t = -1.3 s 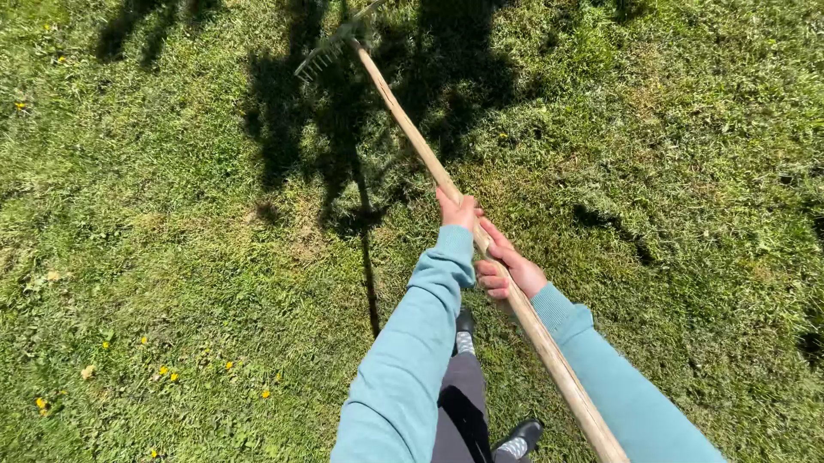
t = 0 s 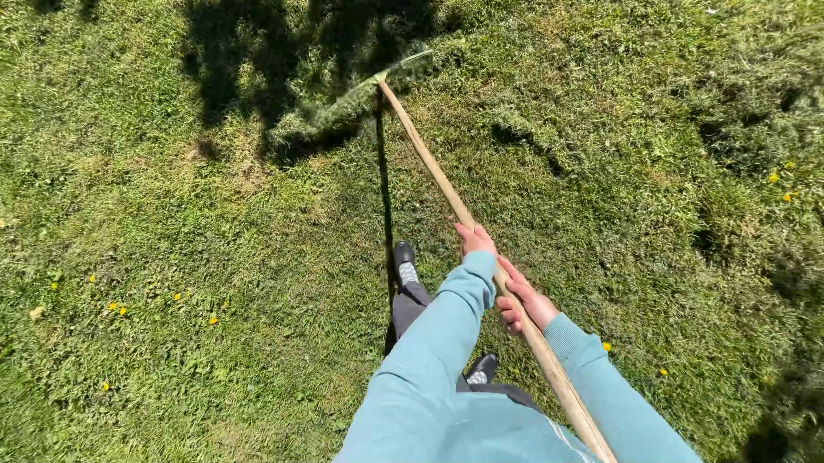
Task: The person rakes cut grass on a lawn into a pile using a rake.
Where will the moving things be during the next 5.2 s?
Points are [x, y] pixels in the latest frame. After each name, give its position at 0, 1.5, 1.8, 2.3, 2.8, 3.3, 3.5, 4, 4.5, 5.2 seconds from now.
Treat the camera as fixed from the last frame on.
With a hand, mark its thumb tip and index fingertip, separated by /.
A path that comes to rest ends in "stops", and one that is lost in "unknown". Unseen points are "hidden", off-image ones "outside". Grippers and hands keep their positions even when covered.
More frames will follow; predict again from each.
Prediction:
wooden-handled rake with green head: [461, 212] [495, 118] [542, 202] [612, 326] [503, 263] [381, 202] [382, 203] [489, 271] [652, 379] [682, 318]
clump of cut grass: [328, 118] [374, 156] [374, 156] [374, 156] [374, 156] [374, 156] [374, 156] [387, 157] [506, 211] [552, 192]
left hand: [475, 226]/[456, 223] [500, 134]/[478, 127] [556, 218]/[528, 206] [629, 351]/[605, 340] [515, 268]/[492, 262] [396, 210]/[374, 208] [402, 214]/[378, 212] [497, 267]/[473, 270] [661, 383]/[625, 374] [679, 323]/[640, 306]
right hand: [504, 282]/[499, 257] [533, 169]/[528, 153] [593, 277]/[584, 254] outside/[684, 419] [568, 361]/[557, 312] [406, 222]/[399, 205] [420, 234]/[413, 216] [553, 330]/[538, 304] outside/[728, 446] [762, 423]/[743, 372]

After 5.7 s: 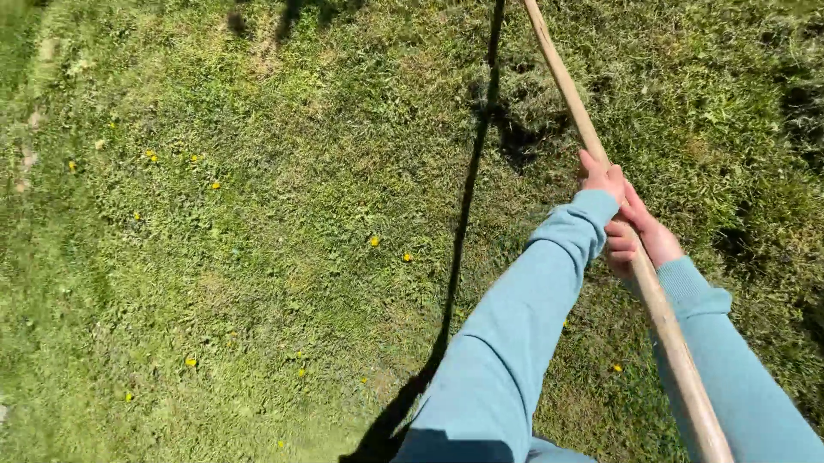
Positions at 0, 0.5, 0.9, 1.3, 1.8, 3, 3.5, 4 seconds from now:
wooden-handled rake with green head: [592, 144] [607, 231] [628, 378] [674, 455] [738, 293] [773, 440] outside [692, 338]
clump of cut grass: [525, 109] [525, 109] [544, 170] [577, 222] [583, 185] [583, 185] [687, 386] [589, 276]
left hand: [616, 166]/[580, 150] [622, 241]/[586, 221] [637, 374]/[608, 354] [677, 448]/[642, 424] [731, 296]/[693, 275] [766, 445]/[728, 408] outside [688, 320]/[647, 305]
right hand: [618, 206]/[617, 177] [646, 327]/[642, 292] outside outside [776, 441]/[795, 385] outside outside outside/[778, 433]

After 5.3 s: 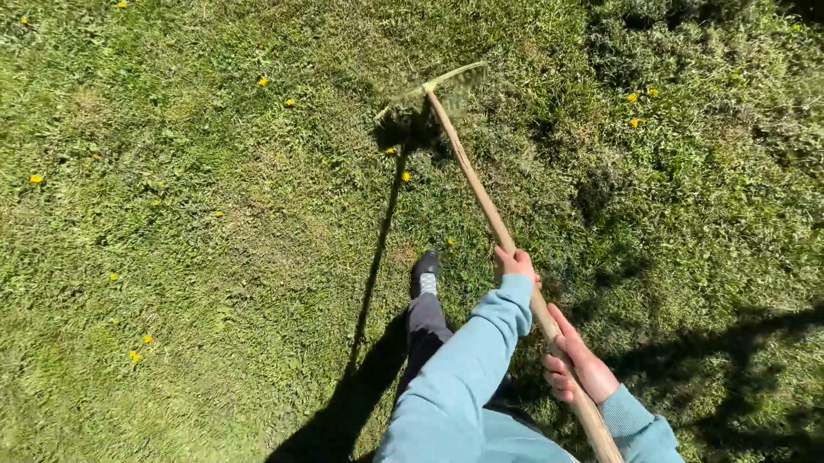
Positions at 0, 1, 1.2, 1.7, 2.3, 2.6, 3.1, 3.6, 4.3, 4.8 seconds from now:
wooden-handled rake with green head: [497, 225] [353, 30] [359, 43] [396, 121] [462, 234] [402, 225] [226, 197] [80, 150] [137, 132] [106, 81]
left hand: [517, 251]/[510, 249] [375, 44]/[365, 48] [384, 63]/[375, 61] [420, 143]/[404, 143] [503, 263]/[504, 268] [456, 245]/[442, 252] [276, 199]/[274, 211] [129, 164]/[146, 172] [185, 154]/[210, 153] [165, 100]/[170, 100]
right hand: [555, 336]/[550, 304] [382, 51]/[375, 35] [389, 67]/[384, 56] [432, 164]/[428, 149] [537, 348]/[527, 300] [472, 331]/[458, 284] [255, 233]/[250, 209] [121, 176]/[124, 158] [191, 149]/[178, 138] [178, 84]/[167, 77]

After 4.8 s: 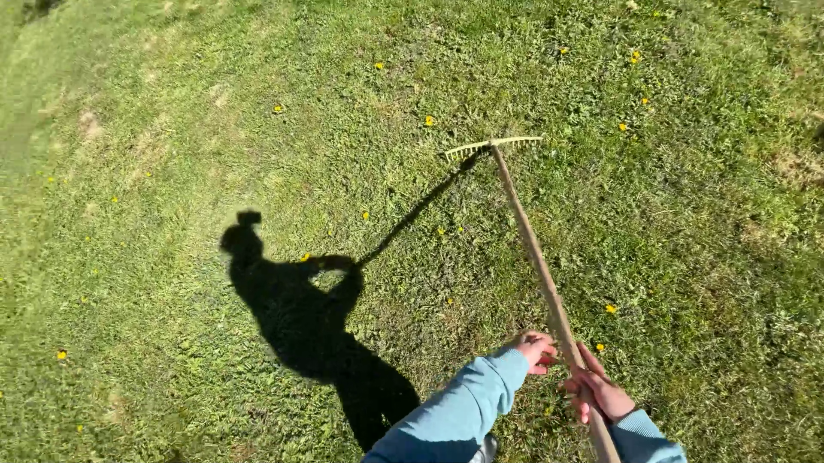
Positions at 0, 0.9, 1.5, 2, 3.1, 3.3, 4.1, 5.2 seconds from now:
wooden-handled rake with green head: [545, 279] [524, 215] [515, 173] [498, 227] [493, 359] [483, 302] [469, 417] outside
left hand: [550, 341]/[551, 339] [554, 260]/[550, 273] [535, 194]/[522, 209] [502, 279]/[504, 271] [509, 401]/[486, 369] [491, 332]/[478, 306] [472, 426]/[461, 402] outside
right hand: [576, 372]/[577, 339] [545, 267]/[539, 257] [519, 198]/[527, 187] [503, 277]/[508, 259] outside/[507, 429] [482, 374]/[492, 346] outside outside

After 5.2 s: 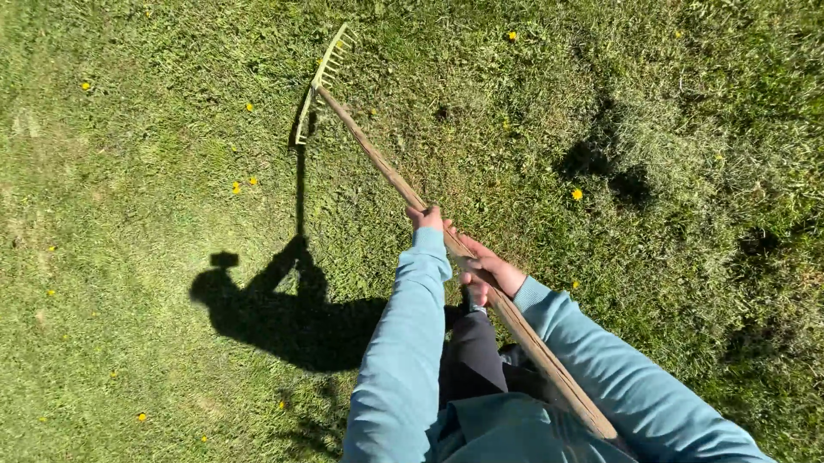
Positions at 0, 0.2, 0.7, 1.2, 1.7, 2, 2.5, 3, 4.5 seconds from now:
wooden-handled rake with green head: [415, 202] [411, 199] [470, 244] [649, 374] [767, 403] [760, 335] [727, 320] [691, 458] [799, 415]
clump of cut grass: [631, 154] [631, 154] [631, 154] [631, 154] [631, 154] [631, 154] [631, 154] [744, 349] [611, 270]
left hand: [439, 206]/[412, 205] [428, 204]/[401, 203] [493, 255]/[466, 250] [654, 375]/[622, 358] [764, 422]/[722, 383] [750, 356]/[706, 316] [718, 336]/[686, 301] outside/[654, 431] [763, 420]/[755, 379]
right hand: [469, 262]/[457, 236] [453, 247]/[441, 222] [533, 320]/[518, 293] outside outside [801, 448]/[804, 407] [751, 416]/[747, 382] outside outside

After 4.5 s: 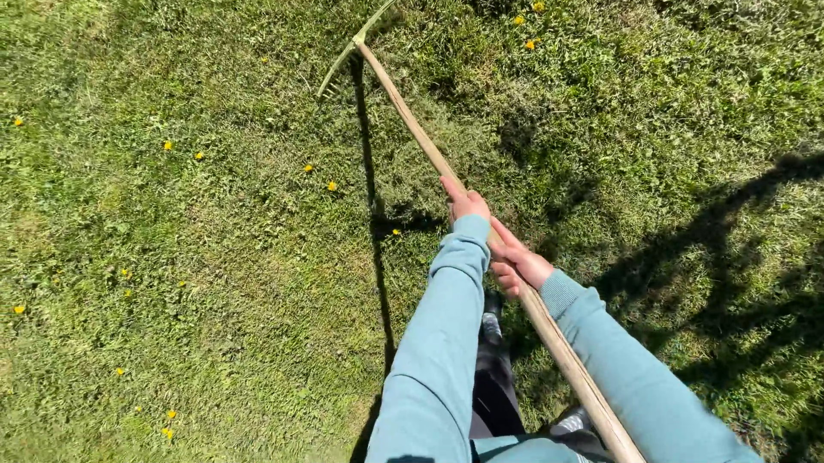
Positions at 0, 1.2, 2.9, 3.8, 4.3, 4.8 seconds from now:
wooden-handled rake with green head: [447, 174] [676, 329] [688, 149] outside outside outside
left hand: [468, 192]/[440, 177] [667, 342]/[668, 342] [692, 176]/[655, 182] [804, 260]/[773, 253] [788, 25]/[747, 35] outside
right hand: [490, 245]/[490, 218] outside/[769, 430] [793, 255]/[777, 225] outside outside outside

